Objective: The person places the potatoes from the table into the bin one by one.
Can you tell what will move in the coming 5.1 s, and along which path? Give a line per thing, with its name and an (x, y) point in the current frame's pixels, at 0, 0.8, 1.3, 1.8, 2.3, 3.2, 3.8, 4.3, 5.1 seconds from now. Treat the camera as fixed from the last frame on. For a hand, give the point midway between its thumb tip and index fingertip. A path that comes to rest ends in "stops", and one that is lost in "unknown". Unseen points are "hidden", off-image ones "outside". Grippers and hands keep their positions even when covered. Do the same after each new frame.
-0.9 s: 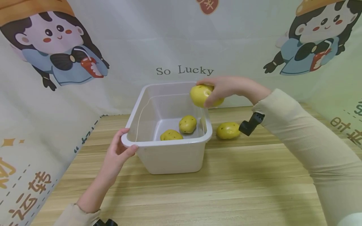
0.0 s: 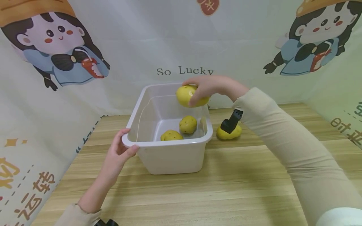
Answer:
yellow potato: (192, 96) (180, 100) (174, 102) (173, 105) (170, 131) stops
right hand: (181, 96) (169, 100) (164, 102) (163, 104) (164, 103) (199, 90) (212, 101) (215, 114) (216, 127)

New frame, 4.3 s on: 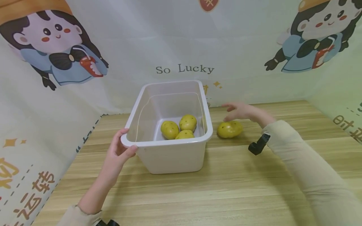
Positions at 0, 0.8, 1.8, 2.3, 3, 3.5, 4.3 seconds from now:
yellow potato: (230, 129) (229, 129) (229, 130) (232, 127) (234, 119) (234, 111) (230, 100)
right hand: (215, 113) (217, 125) (218, 127) (220, 124) (221, 116) (221, 109) (216, 99)

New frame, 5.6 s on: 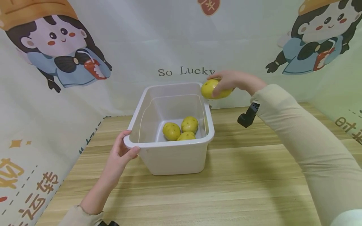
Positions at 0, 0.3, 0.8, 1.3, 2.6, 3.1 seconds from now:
yellow potato: (216, 89) (212, 89) (202, 90) (190, 93) (180, 100) (176, 128)
right hand: (204, 89) (199, 89) (190, 90) (179, 94) (169, 101) (172, 98)

